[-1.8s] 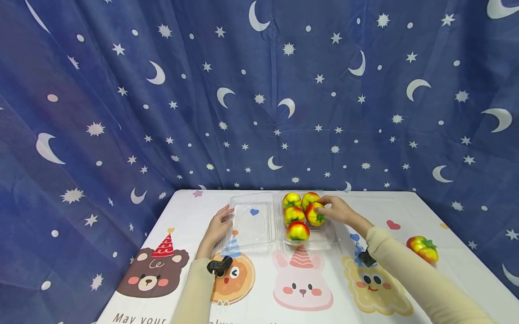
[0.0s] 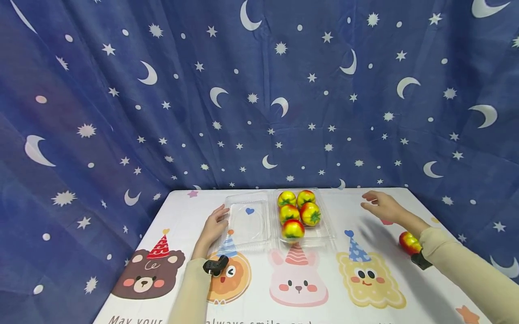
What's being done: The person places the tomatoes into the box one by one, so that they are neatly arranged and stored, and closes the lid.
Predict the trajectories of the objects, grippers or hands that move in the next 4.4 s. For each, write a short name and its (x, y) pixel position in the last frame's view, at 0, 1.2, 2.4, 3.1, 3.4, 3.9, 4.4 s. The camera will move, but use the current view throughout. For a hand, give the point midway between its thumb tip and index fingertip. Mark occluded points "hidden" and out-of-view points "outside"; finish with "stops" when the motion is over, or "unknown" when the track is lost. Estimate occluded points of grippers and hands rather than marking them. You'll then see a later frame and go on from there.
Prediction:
red and yellow tomato: (411, 243) hidden (406, 242) (391, 230) (384, 225) (361, 211) (345, 206)

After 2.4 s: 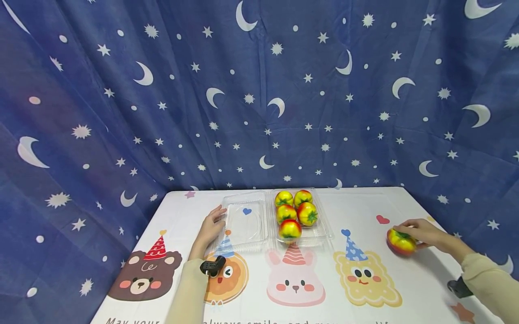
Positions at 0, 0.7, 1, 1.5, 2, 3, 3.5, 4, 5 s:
red and yellow tomato: (401, 241) (387, 229) (380, 224) (357, 210) (341, 206) (314, 210) (313, 219) (312, 226) (312, 227)
right hand: (397, 228) (385, 219) (378, 214) (356, 201) (340, 197) (314, 201) (312, 211) (310, 218) (316, 215)

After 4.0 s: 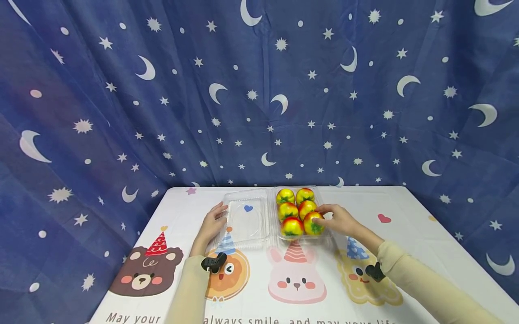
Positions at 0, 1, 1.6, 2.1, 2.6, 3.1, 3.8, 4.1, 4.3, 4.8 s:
clear plastic clamshell box: (274, 218) (274, 218) (275, 217) (278, 215) (281, 215) (285, 213) (299, 212) (304, 211) stops
left hand: (225, 212) (227, 212) (227, 208) (231, 199) (233, 189) (238, 178) (265, 159) (275, 158) (279, 157) (279, 158)
right hand: (312, 217) (318, 214) (324, 213) (325, 215) (326, 215) (327, 213) (334, 220) stops

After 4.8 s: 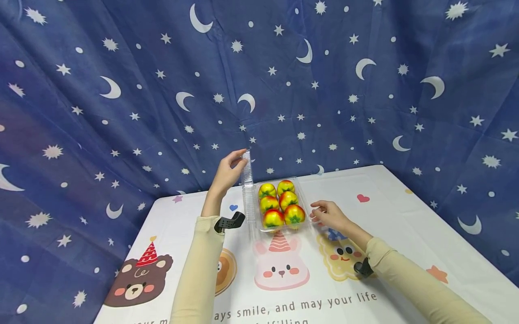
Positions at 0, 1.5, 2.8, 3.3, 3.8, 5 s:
left hand: (246, 155) (243, 158) (254, 163) (262, 164) (265, 165) (277, 173)

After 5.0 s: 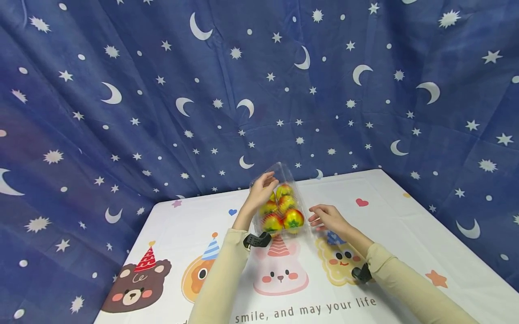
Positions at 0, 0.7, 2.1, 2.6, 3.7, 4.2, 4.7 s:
left hand: (276, 176) (280, 183) (284, 189) (284, 190) stops
right hand: (311, 209) (310, 209) (308, 216) (307, 216) (307, 215) (302, 195) (296, 187)

